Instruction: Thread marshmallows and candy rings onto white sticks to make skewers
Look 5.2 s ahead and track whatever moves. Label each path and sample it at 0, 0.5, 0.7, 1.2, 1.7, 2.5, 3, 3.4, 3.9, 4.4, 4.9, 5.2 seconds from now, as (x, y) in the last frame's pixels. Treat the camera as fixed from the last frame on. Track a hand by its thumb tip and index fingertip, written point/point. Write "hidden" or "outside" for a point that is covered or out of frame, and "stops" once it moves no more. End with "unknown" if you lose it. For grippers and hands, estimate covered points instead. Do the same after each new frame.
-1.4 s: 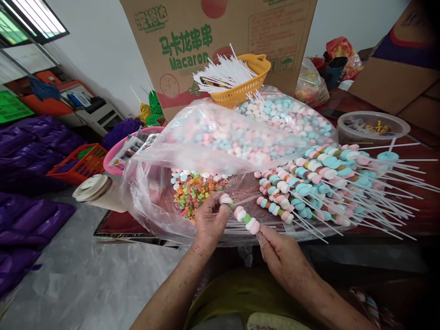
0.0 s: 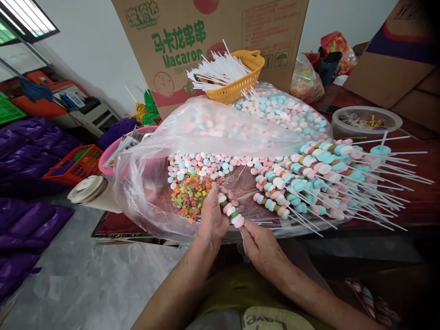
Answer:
pink and white marshmallow skewer: (233, 214) (235, 217) (234, 210) (227, 221) (320, 168) hidden hidden hidden hidden hidden hidden hidden
white stick skewer with blue and pink marshmallows: hidden hidden hidden hidden hidden (234, 213) (247, 185) (240, 183) (231, 181) (237, 181) (242, 190) (242, 190)
blue and white marshmallow piece: hidden hidden hidden hidden hidden hidden (218, 181) (200, 195) (213, 195) (223, 197) (216, 201) (217, 210)
left hand: (220, 183)/(227, 194) (227, 187)/(229, 198) (221, 179)/(226, 191) (201, 184)/(222, 197) (205, 190)/(205, 192) (213, 190)/(214, 198) (212, 189)/(216, 185) (203, 196)/(198, 187) (219, 197)/(214, 193) (224, 198)/(222, 192) (217, 200)/(216, 197) (217, 210)/(219, 203)
right hand: (240, 227)/(242, 240) (243, 227)/(235, 230) (247, 225)/(238, 224) (242, 236)/(232, 234) (343, 181)/(336, 187) (244, 212)/(246, 220) (255, 191)/(253, 197) unknown

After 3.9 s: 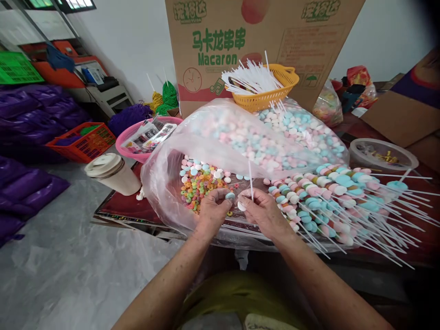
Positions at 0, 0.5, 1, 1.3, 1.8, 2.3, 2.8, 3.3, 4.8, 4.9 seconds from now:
white stick skewer with blue and pink marshmallows: (252, 185) (256, 187) (260, 196) (261, 197) (265, 186) (242, 210) (241, 211) (244, 217) (262, 207) (258, 211)
blue and white marshmallow piece: (230, 195) (240, 200) (231, 202) (233, 211) (229, 202) (229, 200) (236, 204) (235, 211) (260, 206) (256, 210)
left hand: (237, 198)/(230, 194) (243, 200)/(240, 194) (233, 201)/(231, 198) (235, 211)/(235, 205) (228, 205)/(230, 202) (235, 202)/(228, 194) (239, 211)/(237, 201) (240, 219)/(240, 211) (240, 188)/(241, 189) (237, 185)/(238, 187)
right hand: (241, 197)/(239, 200) (240, 198)/(238, 196) (253, 185)/(250, 187) (254, 185)/(249, 187) (250, 209)/(244, 196) (261, 226)/(243, 207) (253, 223)/(245, 212) (257, 230)/(250, 230) (267, 217)/(264, 221) (268, 218)/(265, 223)

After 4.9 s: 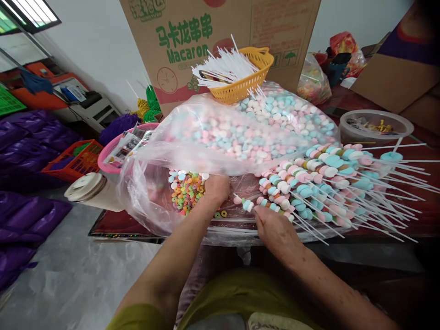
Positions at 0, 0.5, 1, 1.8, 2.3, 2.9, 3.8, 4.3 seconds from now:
white stick skewer with blue and pink marshmallows: (250, 207) (244, 210) (248, 199) (244, 193) (240, 194) (245, 216) (243, 223) (231, 213)
blue and white marshmallow piece: (248, 206) (243, 210) (247, 198) (244, 191) (239, 193) (244, 215) (242, 222) (228, 211)
pink and white marshmallow piece: hidden hidden hidden (233, 201) (227, 201) (225, 201) (229, 211) (219, 202)
left hand: (226, 184)/(228, 186) (232, 197)/(226, 198) (224, 183)/(225, 185) (232, 204)/(236, 201) (231, 204)/(231, 199) (230, 208)/(227, 197) (228, 219)/(234, 211) (223, 212)/(221, 197)
right hand: (261, 213)/(259, 219) (254, 218)/(252, 223) (252, 205)/(250, 213) (235, 197)/(234, 200) (238, 205)/(238, 207) (259, 229)/(252, 229) (259, 236)/(253, 234) (245, 227)/(242, 231)

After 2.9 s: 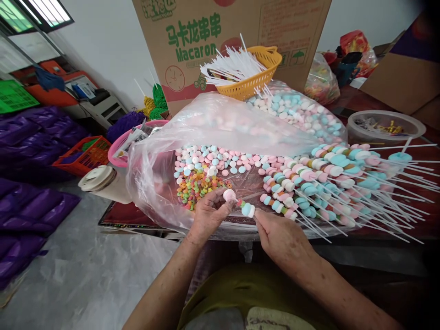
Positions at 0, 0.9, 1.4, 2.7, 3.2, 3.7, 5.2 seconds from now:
white stick skewer with blue and pink marshmallows: (249, 211) (247, 217) (235, 208) (251, 205) (244, 210) (252, 204) hidden
blue and white marshmallow piece: (248, 210) (246, 217) (233, 206) (252, 207) (245, 211) (253, 207) hidden
pink and white marshmallow piece: (230, 195) (233, 206) (224, 197) (245, 198) (236, 204) (247, 197) hidden
left hand: (235, 202)/(232, 192) (232, 213)/(238, 206) (227, 207)/(226, 192) (223, 189)/(225, 190) (226, 193)/(221, 194) (228, 200)/(232, 189) (225, 174)/(224, 178)
right hand: (262, 224)/(255, 224) (262, 230)/(256, 229) (248, 221)/(245, 226) (258, 212)/(261, 222) (254, 220)/(251, 225) (255, 213)/(261, 229) (233, 175)/(231, 175)

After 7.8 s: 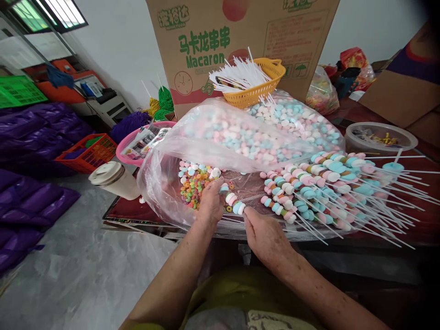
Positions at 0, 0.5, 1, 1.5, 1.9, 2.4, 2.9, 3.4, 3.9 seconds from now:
white stick skewer with blue marshmallow: hidden hidden hidden (237, 213) (250, 187) (242, 176) (249, 192) (249, 210) (237, 208)
blue and white marshmallow piece: hidden hidden hidden hidden hidden (213, 176) (235, 190) (223, 191) (220, 191)
right hand: (247, 219)/(244, 222) (247, 222)/(242, 222) (280, 207)/(276, 214) (248, 213)/(248, 216) (256, 189)/(251, 190) (237, 180)/(237, 182) (238, 188)/(243, 193) (248, 210)/(241, 212) (240, 213)/(246, 227)

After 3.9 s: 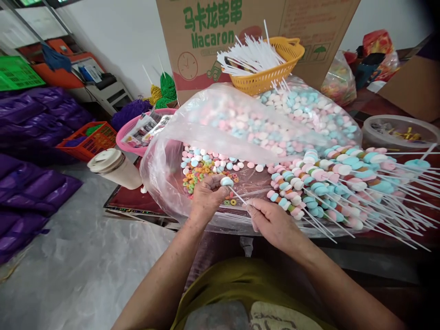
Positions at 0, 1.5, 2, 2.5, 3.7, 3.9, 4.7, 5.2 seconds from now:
white stick skewer with blue marshmallow: (244, 202) (253, 203) (257, 202) (253, 204) (240, 205) (238, 202) (244, 202) (249, 166)
blue and white marshmallow piece: (227, 182) (253, 203) (257, 203) (253, 204) (241, 205) (239, 202) (244, 202) (249, 166)
left hand: (232, 187)/(229, 178) (237, 181)/(242, 181) unknown
right hand: (247, 207)/(254, 221) (267, 222)/(261, 216) (264, 224)/(263, 220) (265, 224)/(260, 221) (245, 212)/(248, 223) (244, 210)/(245, 219) (249, 210)/(249, 217) (246, 174)/(244, 178)

